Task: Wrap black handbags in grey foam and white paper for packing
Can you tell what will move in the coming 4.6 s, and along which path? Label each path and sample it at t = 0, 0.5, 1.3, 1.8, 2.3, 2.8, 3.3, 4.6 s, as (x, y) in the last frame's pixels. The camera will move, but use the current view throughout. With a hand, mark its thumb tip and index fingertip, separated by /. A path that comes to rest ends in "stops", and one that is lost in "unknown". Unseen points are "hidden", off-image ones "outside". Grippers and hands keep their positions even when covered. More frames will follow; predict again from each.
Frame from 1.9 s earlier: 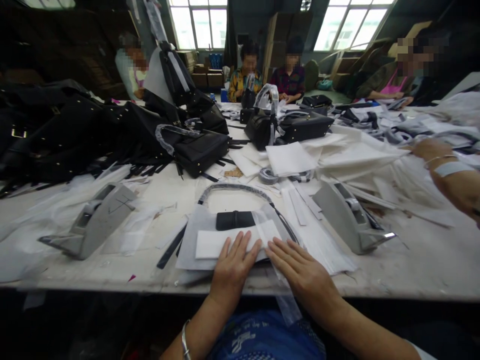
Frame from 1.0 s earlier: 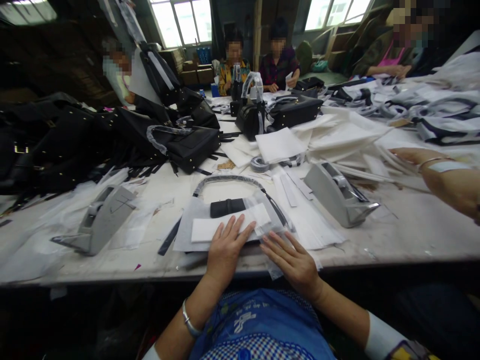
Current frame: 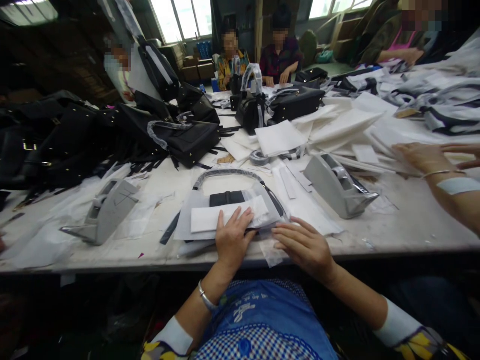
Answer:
translucent white paper strip: (271, 249) (268, 241) (267, 234) (269, 251) (267, 251) (263, 236) (264, 217) (261, 212)
right hand: (276, 245)/(269, 235) (273, 225)/(261, 218) (246, 200)/(248, 200) (279, 271)/(267, 250) (282, 274)/(267, 270) (278, 240)/(266, 244) (257, 207)/(256, 209) unknown

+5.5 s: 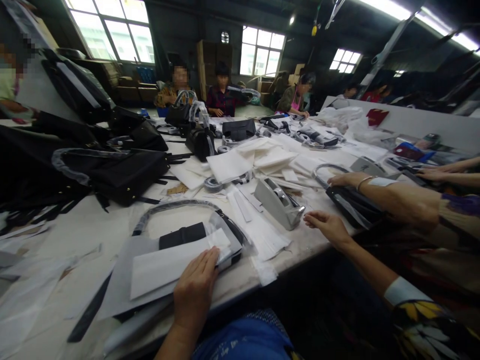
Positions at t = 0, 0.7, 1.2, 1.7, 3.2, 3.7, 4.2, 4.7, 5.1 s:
black handbag covered in grey foam and white padding: (182, 251) (182, 251) (182, 251) (182, 251) (182, 251) (181, 252) (177, 241) (182, 233) (178, 228)
translucent white paper strip: (221, 244) (220, 246) (222, 250) (224, 249) (211, 246) (216, 254) (204, 229) (201, 219) (198, 210)
left hand: (211, 264)/(218, 250) (212, 264)/(218, 251) (212, 262)/(216, 249) (214, 263)/(219, 257) (212, 269)/(219, 261) (140, 301)/(162, 276) (145, 294)/(146, 270) (156, 287)/(146, 271) (150, 280)/(140, 261)
right hand: (304, 217)/(305, 217) (268, 240)/(264, 241) (220, 246)/(220, 247) (216, 245)/(215, 242) (209, 253)/(199, 245) (211, 301)/(209, 302) (180, 294)/(177, 266) (173, 286)/(165, 258) (241, 244)/(234, 233)

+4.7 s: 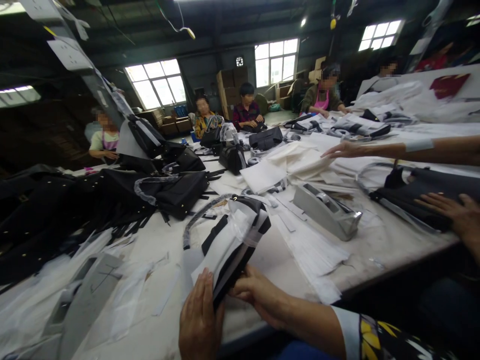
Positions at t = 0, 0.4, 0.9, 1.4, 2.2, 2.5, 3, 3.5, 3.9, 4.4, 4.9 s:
black handbag covered in grey foam and white padding: (231, 243) (227, 238) (228, 238) (228, 239) (228, 239) (228, 237) (226, 238) (227, 238) (226, 237) (224, 231) (222, 231)
translucent white paper strip: (247, 229) (243, 220) (246, 220) (246, 220) (246, 219) (246, 218) (245, 219) (246, 219) (246, 217) (241, 213) (238, 211)
translucent white paper strip: hidden hidden hidden (295, 238) (305, 244) (290, 242) (280, 272) (267, 295) (254, 277) (256, 274) (257, 270)
left hand: (217, 293)/(209, 276) (211, 286)/(204, 267) (215, 283)/(208, 263) (216, 282)/(210, 262) (216, 281)/(208, 262) (215, 282)/(208, 263) (214, 280)/(207, 261) (214, 281)/(207, 262) (213, 280)/(206, 261) (210, 277)/(203, 258) (210, 275)/(201, 257)
right hand: (234, 292)/(223, 265) (290, 255)/(281, 243) (290, 250)/(285, 248) (291, 269)/(284, 251) (311, 232)/(311, 235) (298, 253)/(298, 255) (283, 283)/(277, 284) (252, 294)/(244, 266) (265, 240)/(260, 226) (256, 244)/(243, 235) (259, 230)/(254, 221)

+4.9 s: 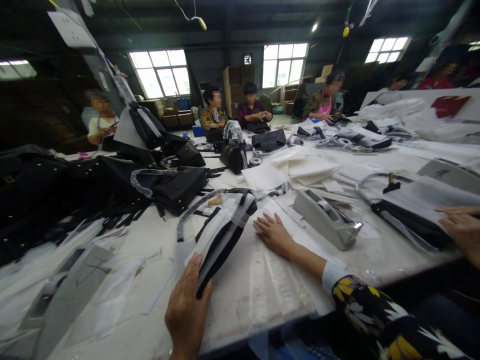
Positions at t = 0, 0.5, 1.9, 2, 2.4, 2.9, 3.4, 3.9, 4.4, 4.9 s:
black handbag covered in grey foam and white padding: (221, 232) (220, 232) (218, 230) (217, 231) (218, 228) (214, 229) (242, 271) (240, 280) (248, 275) (248, 275)
translucent white paper strip: (239, 213) (236, 212) (234, 208) (234, 209) (232, 207) (232, 206) (248, 225) (266, 244) (285, 266) (285, 266)
translucent white paper strip: (255, 275) (250, 273) (258, 261) (258, 261) (247, 289) (242, 302) (242, 302) (213, 239) (200, 230) (234, 312)
left hand: (206, 277)/(198, 258) (204, 275)/(195, 255) (201, 273)/(192, 252) (202, 272)/(193, 252) (202, 270)/(191, 251) (196, 275)/(186, 258) (232, 322)/(246, 304) (241, 337)/(253, 317) (240, 335)/(253, 313) (241, 331)/(248, 315)
right hand: (257, 233)/(253, 224) (256, 232)/(244, 221) (277, 182)/(280, 176) (279, 185)/(284, 171) (240, 301)/(237, 262) (270, 281)/(261, 258) (256, 262)/(248, 259) (207, 238)/(211, 234) (194, 232)/(197, 229) (234, 313)/(217, 322)

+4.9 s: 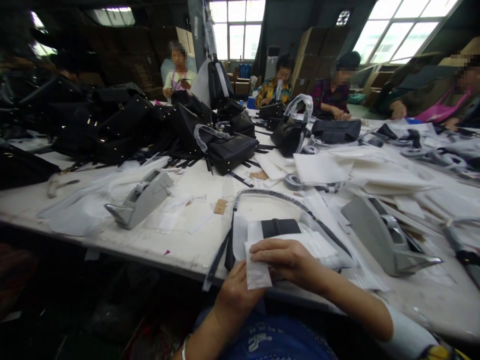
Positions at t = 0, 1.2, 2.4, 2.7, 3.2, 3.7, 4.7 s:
translucent white paper strip: (257, 265) (253, 251) (259, 290) (265, 303) (267, 312) (274, 282) (260, 243)
left hand: (265, 279)/(274, 272) (257, 281)/(270, 271) (257, 279)/(271, 268) (256, 276)/(271, 268) (257, 276)/(270, 268) (258, 279)/(269, 270) (255, 275)/(267, 258)
right hand: (267, 263)/(253, 261) (251, 237)/(249, 233) (264, 322)/(255, 318) (285, 353)/(269, 342) outside/(269, 352) (292, 296)/(272, 291) (258, 232)/(261, 227)

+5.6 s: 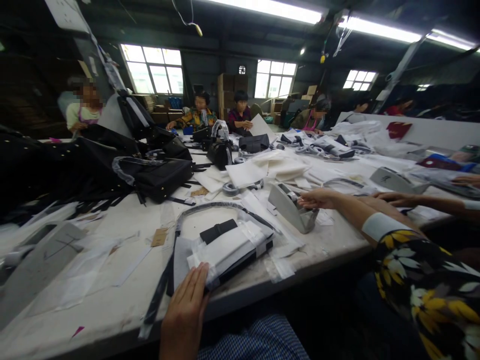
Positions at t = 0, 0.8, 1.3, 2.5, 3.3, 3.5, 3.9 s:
left hand: (202, 290)/(207, 266) (201, 289)/(206, 265) (197, 296)/(202, 266) (205, 282)/(205, 269) (197, 295)/(206, 269) stops
right hand: (296, 193)/(298, 199) (317, 223)/(318, 227) (241, 254)/(241, 257) (198, 258)/(197, 241) (191, 235)/(192, 233) (196, 254)/(193, 244) (185, 241)/(197, 241)

